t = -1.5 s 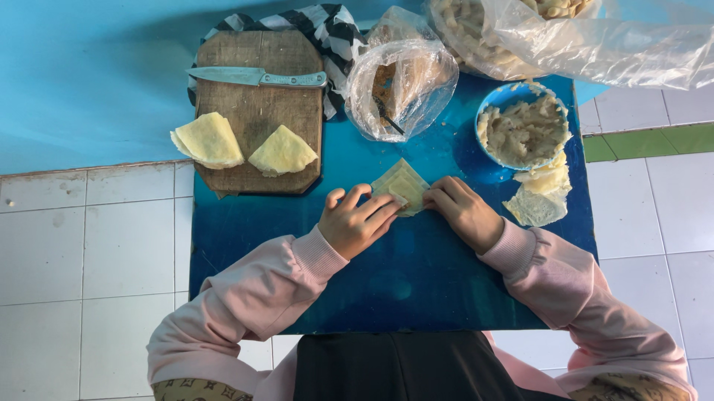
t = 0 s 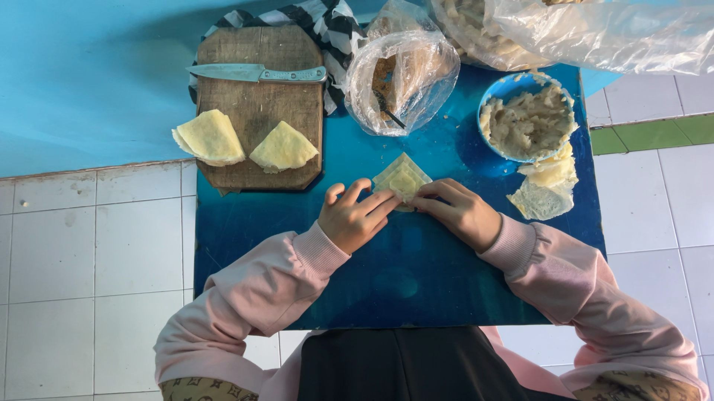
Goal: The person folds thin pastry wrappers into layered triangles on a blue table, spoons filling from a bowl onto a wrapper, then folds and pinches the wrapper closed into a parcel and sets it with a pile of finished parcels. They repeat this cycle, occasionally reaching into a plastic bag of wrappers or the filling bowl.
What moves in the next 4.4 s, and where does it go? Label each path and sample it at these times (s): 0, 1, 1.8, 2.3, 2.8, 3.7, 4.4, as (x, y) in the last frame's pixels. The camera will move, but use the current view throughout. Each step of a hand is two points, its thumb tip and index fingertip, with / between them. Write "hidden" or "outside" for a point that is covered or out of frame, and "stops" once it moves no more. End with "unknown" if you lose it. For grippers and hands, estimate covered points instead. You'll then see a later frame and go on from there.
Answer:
left hand: (385, 211)/(398, 198) (397, 200)/(391, 196) (394, 195)/(391, 193) (387, 199)/(391, 195) (392, 192)/(383, 187) (388, 189)/(385, 185) (389, 184)/(378, 177)
right hand: (426, 212)/(410, 198) (416, 201)/(411, 191) (415, 200)/(408, 191) (414, 203)/(407, 192) (410, 189)/(409, 186) (410, 195)/(407, 187) (411, 185)/(408, 178)

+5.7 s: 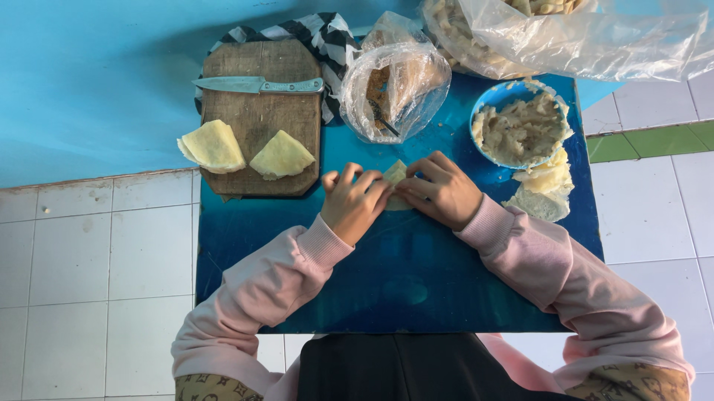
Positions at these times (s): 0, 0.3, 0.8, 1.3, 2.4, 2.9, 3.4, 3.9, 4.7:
thin yellow pastry wrapper: (395, 176) (396, 176) (398, 175) (397, 174) (394, 161) (572, 11) outside (449, 153) (429, 167)
left hand: (386, 193)/(386, 184) (389, 198)/(389, 189) (393, 187)/(391, 179) (391, 189)/(389, 179) (373, 205)/(375, 187) (372, 201)/(372, 194) (376, 202)/(375, 191) (426, 206)/(426, 172) (422, 172)/(431, 165)
right hand: (403, 196)/(401, 186) (404, 194)/(401, 181) (409, 193)/(405, 181) (407, 187)/(404, 177) (399, 164)/(399, 152) (589, 27)/(596, 22) (580, 11)/outside (460, 169)/(471, 130) (497, 176)/(501, 150)

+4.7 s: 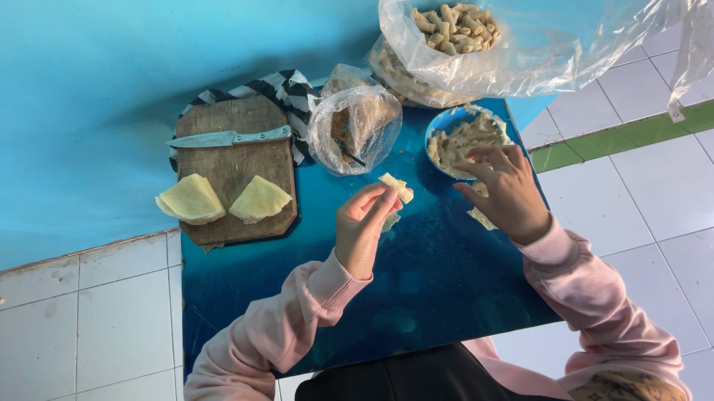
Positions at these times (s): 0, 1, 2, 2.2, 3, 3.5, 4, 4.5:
thin yellow pastry wrapper: (396, 188) (409, 202) (418, 210) (417, 210) (417, 215) hidden hidden hidden
left hand: (390, 193)/(398, 187) (399, 209)/(411, 197) (409, 218)/(419, 206) (410, 218)/(418, 205) (411, 226)/(410, 208) (391, 241)/(389, 224) (353, 241)/(348, 224) (362, 228)/(356, 225)
right hand: (458, 189)/(457, 165) (441, 257)/(425, 200) (485, 249)/(434, 200) (500, 230)/(427, 209) (427, 250)/(446, 213) (482, 125)/(485, 105) (444, 106)/(451, 82) (360, 170)/(361, 150)

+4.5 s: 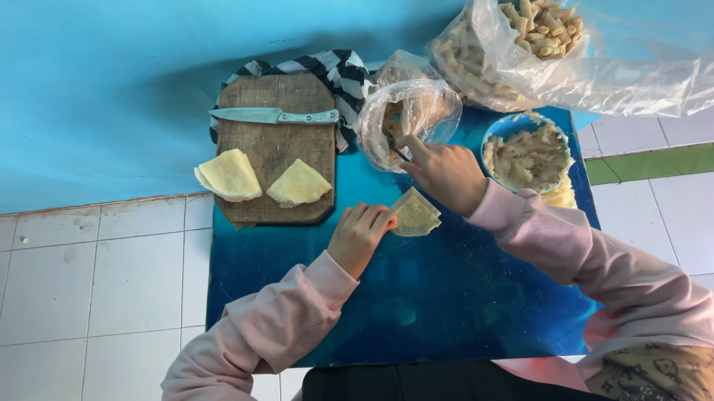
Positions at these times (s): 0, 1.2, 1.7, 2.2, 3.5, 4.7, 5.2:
small dark metal spoon: (399, 154) (398, 127) (397, 134) (397, 134) (397, 134) (397, 134) (405, 121)
right hand: (402, 167)/(406, 145) (406, 135)/(399, 125) (417, 162)/(403, 129) (511, 213)/(519, 181) (421, 232)/(410, 198) (409, 155)/(422, 138) (411, 129)/(403, 113)

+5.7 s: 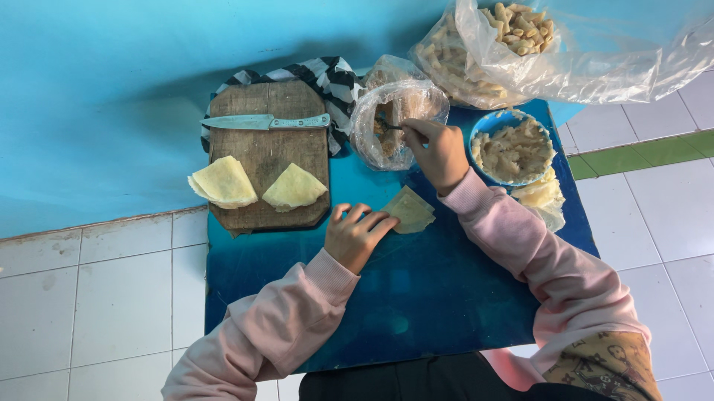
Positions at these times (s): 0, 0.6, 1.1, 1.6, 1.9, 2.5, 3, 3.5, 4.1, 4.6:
small dark metal spoon: (397, 127) (432, 195) (425, 211) (425, 212) (425, 206) (432, 188) (394, 137) (386, 139) stops
left hand: (384, 224)/(393, 219) (397, 220)/(388, 218) (396, 217)/(385, 216) (395, 219)/(384, 216) (395, 219)/(385, 217) (397, 220)/(390, 215) (398, 220)/(401, 203) (396, 223)/(398, 213) (388, 230)/(396, 221) (388, 237)/(397, 222)
right hand: (400, 125)/(397, 114) (457, 197)/(449, 187) (451, 222)/(442, 210) (453, 225)/(443, 213) (453, 215)/(447, 204) (459, 190)/(453, 182) (405, 147)/(412, 136) (438, 222)/(432, 213) (433, 224)/(419, 211) (418, 228)/(415, 213)

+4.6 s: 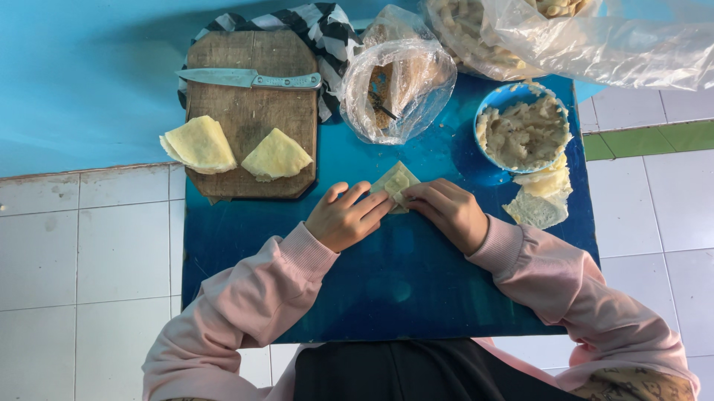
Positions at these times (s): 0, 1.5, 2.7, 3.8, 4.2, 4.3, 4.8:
left hand: (379, 215)/(390, 200) (392, 210)/(385, 198) (386, 203)/(383, 195) (390, 189)/(374, 184) (388, 189)/(379, 190) (388, 189)/(384, 188) (391, 196)/(391, 189)
right hand: (411, 208)/(409, 192) (411, 204)/(408, 195) (409, 209)/(407, 197) (406, 189)/(418, 176) (408, 191)/(410, 185) (409, 194)/(409, 187) (403, 201)/(404, 189)

